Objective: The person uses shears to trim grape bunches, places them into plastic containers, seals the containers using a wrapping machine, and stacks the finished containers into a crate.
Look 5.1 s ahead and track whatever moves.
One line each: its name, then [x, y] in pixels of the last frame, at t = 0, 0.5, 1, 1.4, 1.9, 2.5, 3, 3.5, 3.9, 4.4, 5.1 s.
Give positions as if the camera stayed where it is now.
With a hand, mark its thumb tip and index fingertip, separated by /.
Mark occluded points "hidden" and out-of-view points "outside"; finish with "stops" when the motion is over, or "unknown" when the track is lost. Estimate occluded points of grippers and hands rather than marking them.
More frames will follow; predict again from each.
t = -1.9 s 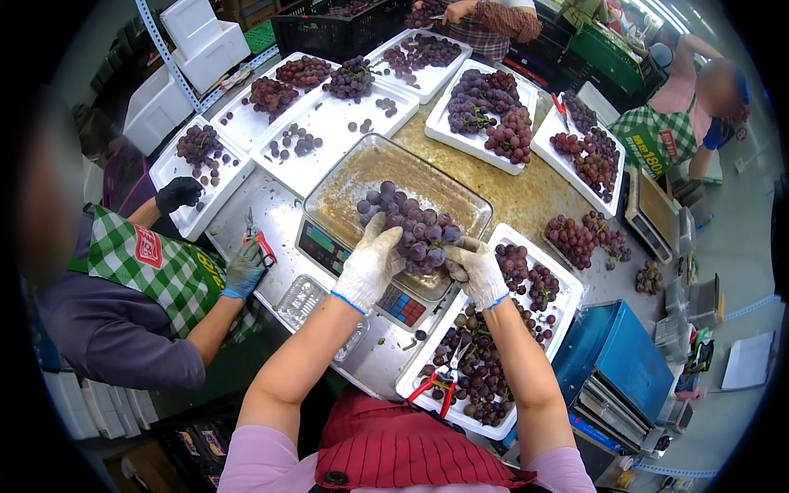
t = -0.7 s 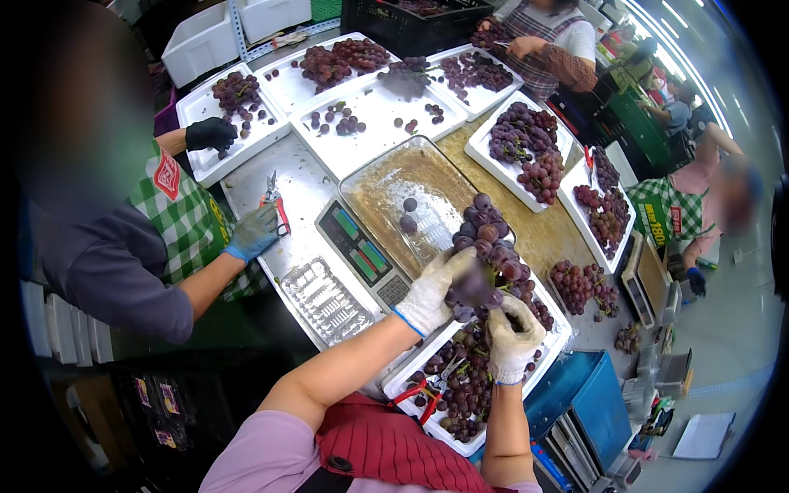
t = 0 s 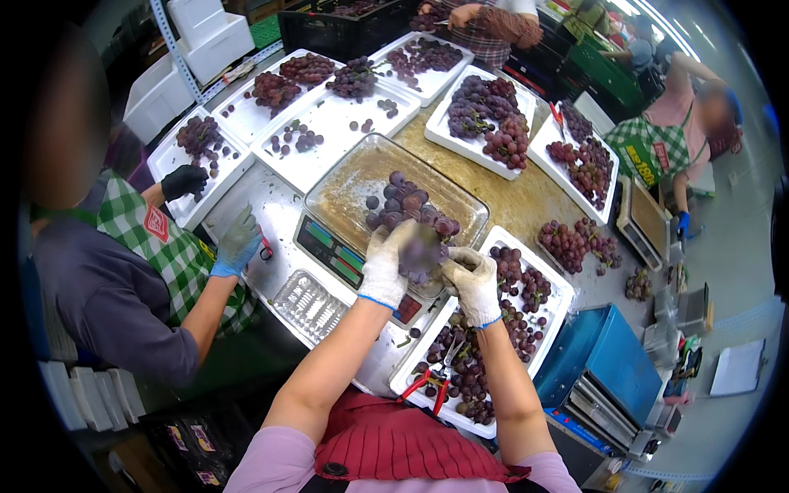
dark purple grape bunch: [413, 224] [426, 251] [424, 235] [427, 239] [431, 239] [519, 188] [494, 218] [416, 224] [422, 226] [417, 227] [414, 221]
left hand: [407, 226]/[397, 220] [368, 228]/[389, 215] [374, 230]/[400, 218] [389, 229]/[414, 219] [393, 223]/[427, 218] [437, 215]/[452, 216] [435, 200]/[476, 204] [387, 199]/[409, 175] [397, 189]/[418, 184] [389, 192]/[413, 187] [391, 175]/[387, 167]
right hand: [441, 262]/[440, 256] [418, 286]/[419, 273] [439, 287]/[440, 273] [436, 292]/[426, 269] [441, 282]/[434, 265] [546, 168]/[540, 164] [544, 196]/[539, 188] [448, 243]/[453, 237] [444, 256]/[448, 251] stops

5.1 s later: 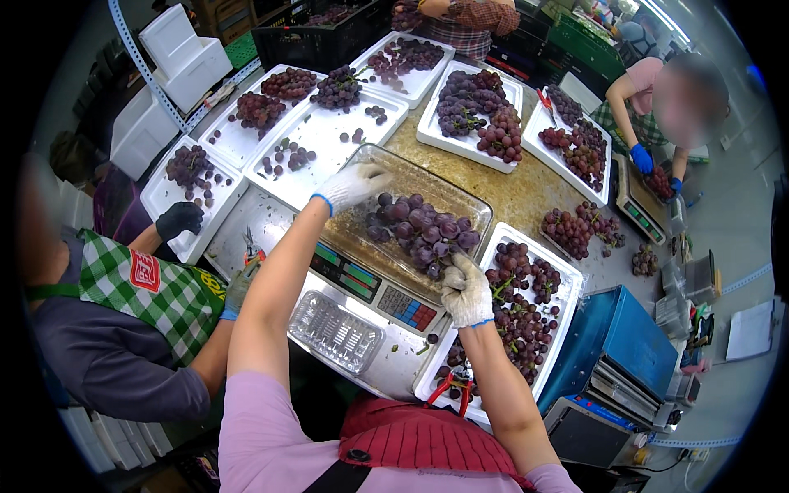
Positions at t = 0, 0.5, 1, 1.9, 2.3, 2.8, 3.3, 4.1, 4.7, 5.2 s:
red-handled shears: [456, 382] [456, 382] [456, 382] [456, 382] [456, 382] [458, 378] [506, 391] [516, 404] [527, 405] [548, 399]
left hand: [392, 184]/[387, 176] [381, 202]/[385, 190] [384, 195]/[379, 187] [363, 190]/[361, 185] [317, 213]/[324, 212] [414, 370]/[408, 373] [435, 315]/[422, 313] [506, 393]/[503, 385] [497, 392]/[499, 383] [477, 382]/[476, 371]
right hand: [456, 255]/[463, 257] [445, 258]/[447, 255] [452, 249]/[454, 250] [473, 248]/[467, 251] [515, 278]/[508, 273] [459, 395]/[481, 376] [497, 407]/[505, 397] [502, 435]/[491, 410] [510, 426]/[505, 408] [543, 413]/[545, 398]

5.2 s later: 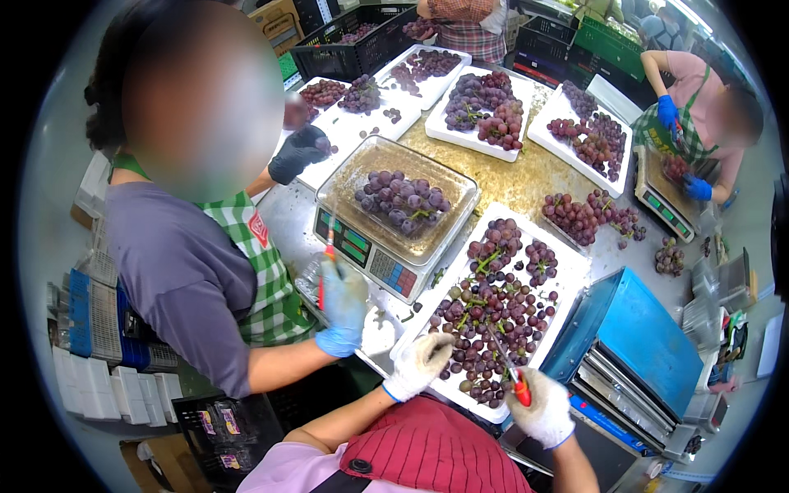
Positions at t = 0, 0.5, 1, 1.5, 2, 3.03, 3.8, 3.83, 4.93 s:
red-handled shears: [514, 376] [487, 243] [469, 231] [477, 229] [465, 223] [463, 270] [451, 266] [446, 260] [458, 262]
left hand: [448, 350]/[450, 340] [438, 271]/[435, 260] [427, 255]/[421, 238] [425, 253]/[421, 239] [421, 255]/[420, 242] [438, 278]/[432, 255] [390, 234]/[387, 222] [388, 225]/[385, 213] [407, 250]/[405, 237]
right hand: [510, 394]/[516, 378] [510, 263]/[516, 251] [491, 248]/[497, 235] [501, 245]/[506, 234] [490, 238]/[497, 220] [504, 281]/[502, 263] [459, 294]/[476, 291] [453, 286]/[471, 285] [463, 291]/[480, 293]

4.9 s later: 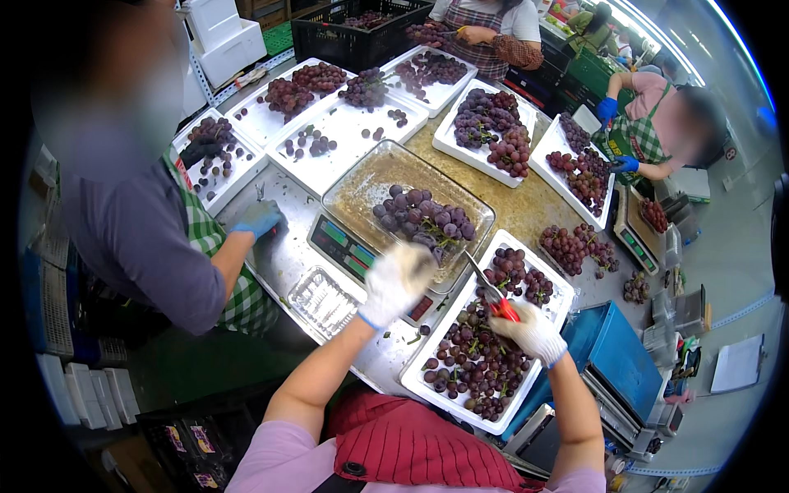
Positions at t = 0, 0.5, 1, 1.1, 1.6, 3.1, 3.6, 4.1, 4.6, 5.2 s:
red-handled shears: [496, 298] [504, 338] [491, 342] [488, 341] [479, 344] [488, 311] [487, 249] [419, 276] [392, 244] [385, 241]
small sprig of dark grapes: hidden hidden hidden hidden [389, 221] [398, 346] stops
left hand: [435, 278]/[431, 264] [358, 246]/[354, 240] [329, 197]/[326, 194] [346, 203]/[339, 191] [389, 232]/[390, 215] [384, 252]/[382, 234] [387, 236]/[383, 222] [391, 223]/[386, 208] [393, 224]/[391, 209] [397, 227]/[391, 211]
right hand: [490, 322]/[499, 323] [494, 357]/[494, 353] [477, 362]/[479, 353] [474, 362]/[476, 353] [467, 364]/[471, 360] [475, 327]/[471, 321] [469, 257]/[471, 253] [412, 283]/[410, 293] [404, 235]/[382, 243] [400, 226]/[381, 233]

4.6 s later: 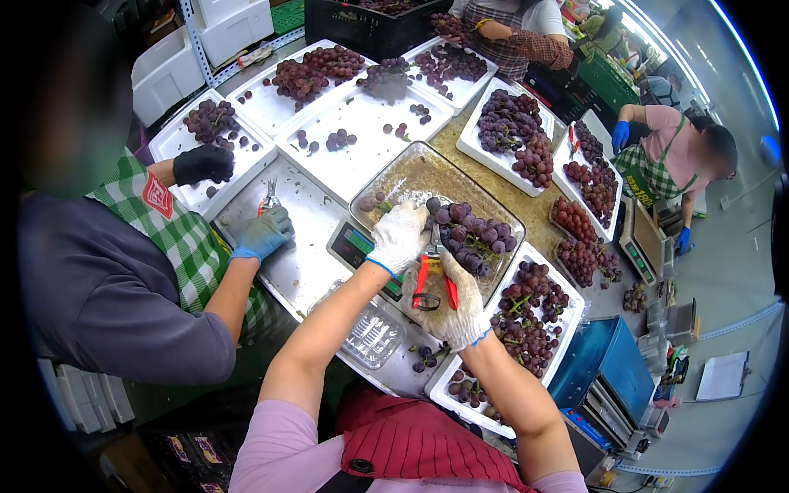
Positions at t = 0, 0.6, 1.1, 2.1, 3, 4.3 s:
red-handled shears: [434, 263] [428, 259] [433, 258] [518, 337] [500, 282] [496, 390]
left hand: [425, 235]/[422, 217] [427, 236]/[420, 218] [422, 234]/[417, 219] [455, 259]/[452, 251] [465, 249]/[462, 245] [401, 244]/[398, 234]
right hand: [447, 253]/[422, 261] [444, 244]/[424, 250] [447, 243]/[422, 250] [511, 352]/[520, 345] [497, 303]/[508, 311] [489, 400]/[494, 383]

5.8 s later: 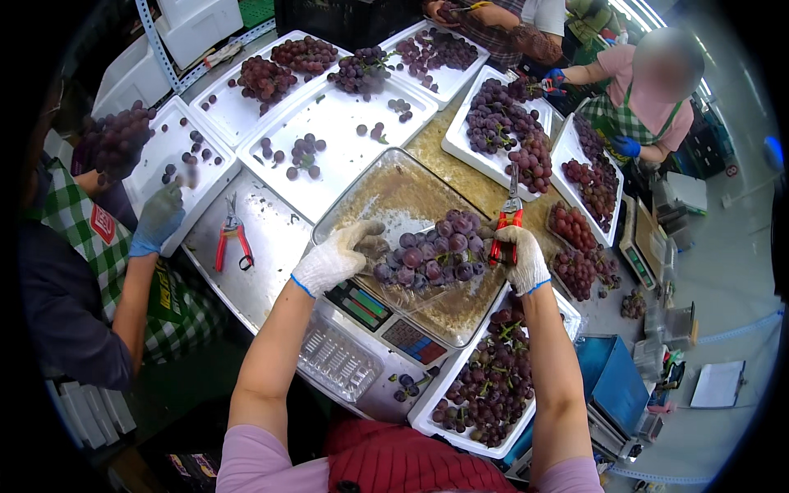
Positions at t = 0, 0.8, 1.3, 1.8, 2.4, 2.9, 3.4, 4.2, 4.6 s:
dark purple grape bunch: [434, 251] [428, 250] [457, 263] [462, 268] stops
red-handled shears: [509, 218] [502, 244] [508, 301] [587, 371] [625, 297] [620, 282] [623, 288] [624, 285] [640, 302]
clear plastic container: [430, 260] [423, 261] [447, 273] [454, 274] stops
left hand: [360, 262]/[381, 228] [372, 213]/[376, 214] [411, 191]/[408, 196] [350, 313]/[345, 287] [366, 387]/[354, 367] [395, 380]/[384, 361] [392, 381]/[381, 363] [394, 383]/[386, 366] [400, 400]/[395, 382]
right hand: [499, 234]/[495, 226] [487, 267]/[491, 259] [492, 325]/[494, 315] [582, 384]/[588, 371] [630, 303]/[635, 298] [625, 290]/[630, 284] [627, 296]/[631, 293] [629, 294]/[631, 292] [642, 314]/[649, 304]

